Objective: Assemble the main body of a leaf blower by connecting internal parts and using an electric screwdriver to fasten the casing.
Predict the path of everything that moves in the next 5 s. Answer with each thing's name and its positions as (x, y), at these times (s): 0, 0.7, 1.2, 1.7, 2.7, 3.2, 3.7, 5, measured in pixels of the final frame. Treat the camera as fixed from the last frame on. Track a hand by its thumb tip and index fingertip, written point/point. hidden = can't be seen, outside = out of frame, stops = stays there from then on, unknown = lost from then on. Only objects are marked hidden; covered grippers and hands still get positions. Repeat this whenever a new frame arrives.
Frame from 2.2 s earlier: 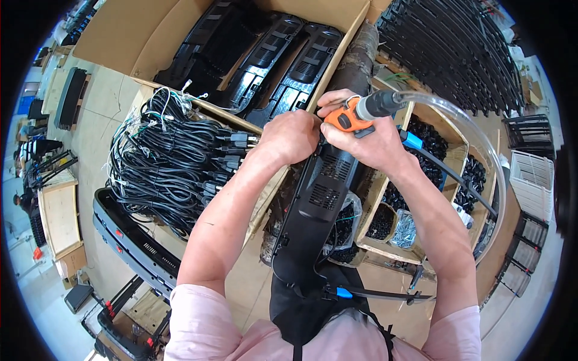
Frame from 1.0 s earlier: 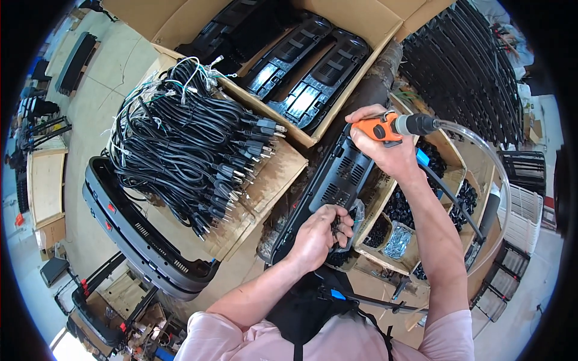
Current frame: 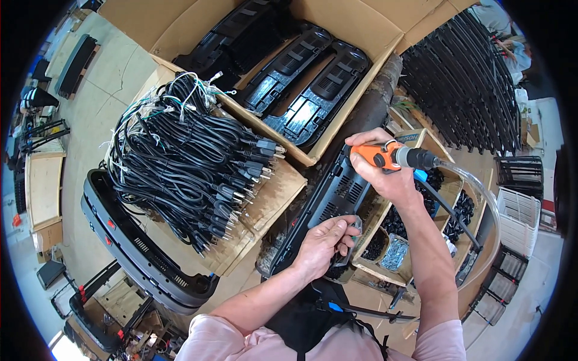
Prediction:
orange power screwdriver: (385, 157) (454, 223) (449, 213) (460, 177) (434, 123) (438, 125) (432, 140) (454, 220)
handful of small black screws: (343, 238) (368, 214) (377, 201) (386, 197) hidden hidden hidden hidden
left hand: (343, 222)/(354, 220) (366, 192)/(376, 197) (374, 182)/(384, 187) (382, 174)/(395, 179) (446, 126)/(436, 96) (448, 131)/(442, 116) (439, 146)/(434, 129) (357, 250)/(365, 258)
right hand: (353, 157)/(355, 144) (440, 225)/(453, 206) (432, 211)/(444, 196) (437, 167)/(444, 153) (409, 126)/(412, 112) (404, 123)/(411, 119) (398, 144)/(413, 129) (450, 214)/(456, 192)

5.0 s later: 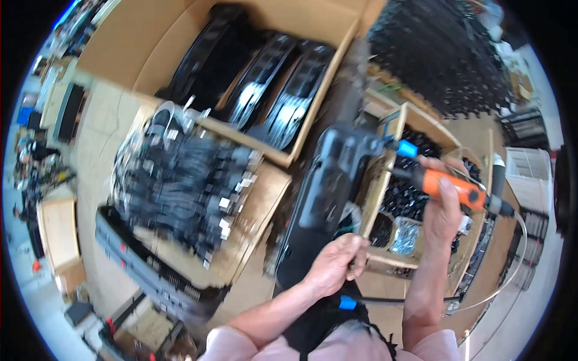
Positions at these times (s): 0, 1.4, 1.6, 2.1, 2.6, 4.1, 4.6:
orange power screwdriver: (452, 189) outside (338, 360) (336, 352) (331, 330) (327, 328) (325, 316)
handful of small black screws: hidden (314, 333) (309, 328) (309, 318) hidden hidden (275, 312)
left hand: (355, 239)/(365, 246) (309, 320)/(320, 322) (307, 314)/(318, 316) (304, 306)/(319, 307) (285, 317)/(292, 317) (328, 343)/(320, 330) (268, 302)/(274, 303)
right hand: (445, 183)/(448, 159) outside/(336, 354) (324, 357)/(329, 349) (320, 346)/(326, 337) (312, 322)/(314, 313) (298, 313)/(302, 300) (305, 308)/(304, 305)

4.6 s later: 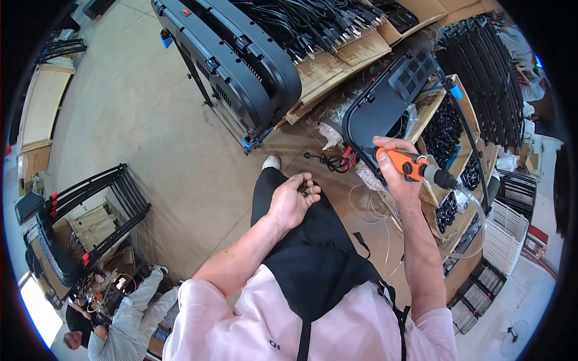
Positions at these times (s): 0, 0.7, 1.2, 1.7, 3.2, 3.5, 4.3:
orange power screwdriver: (406, 165) (412, 159) (474, 240) (483, 218) (450, 163) (449, 167) (432, 263)
handful of small black screws: (303, 189) (321, 193) hidden hidden hidden hidden hidden
left hand: (301, 171)/(309, 175) (326, 181)/(334, 186) (362, 167)/(373, 176) (358, 158)/(367, 162) (431, 158)/(429, 161) (421, 183)/(421, 182) (406, 219)/(404, 203)
right hand: (382, 157)/(386, 148) (393, 160)/(399, 145) (452, 236)/(463, 226) (464, 211)/(468, 203) (442, 157)/(441, 159) (442, 162)/(441, 163) (435, 271)/(432, 264)

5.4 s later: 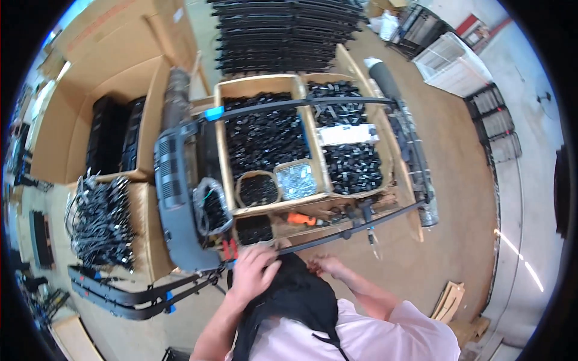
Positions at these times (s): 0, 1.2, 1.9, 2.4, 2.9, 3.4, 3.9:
black vented casing with metal frame and blue clips: (175, 199) (181, 203) (140, 205) hidden (110, 308) (147, 306) (140, 288)
left hand: (276, 265)/(271, 259) (236, 247)/(248, 251) (240, 265)/(236, 256) outside/(128, 355) outside/(105, 353) (116, 317)/(112, 312) (114, 297)/(107, 285)
right hand: (310, 259)/(309, 263) (265, 95)/(271, 87) (295, 9)/(299, 6) unknown

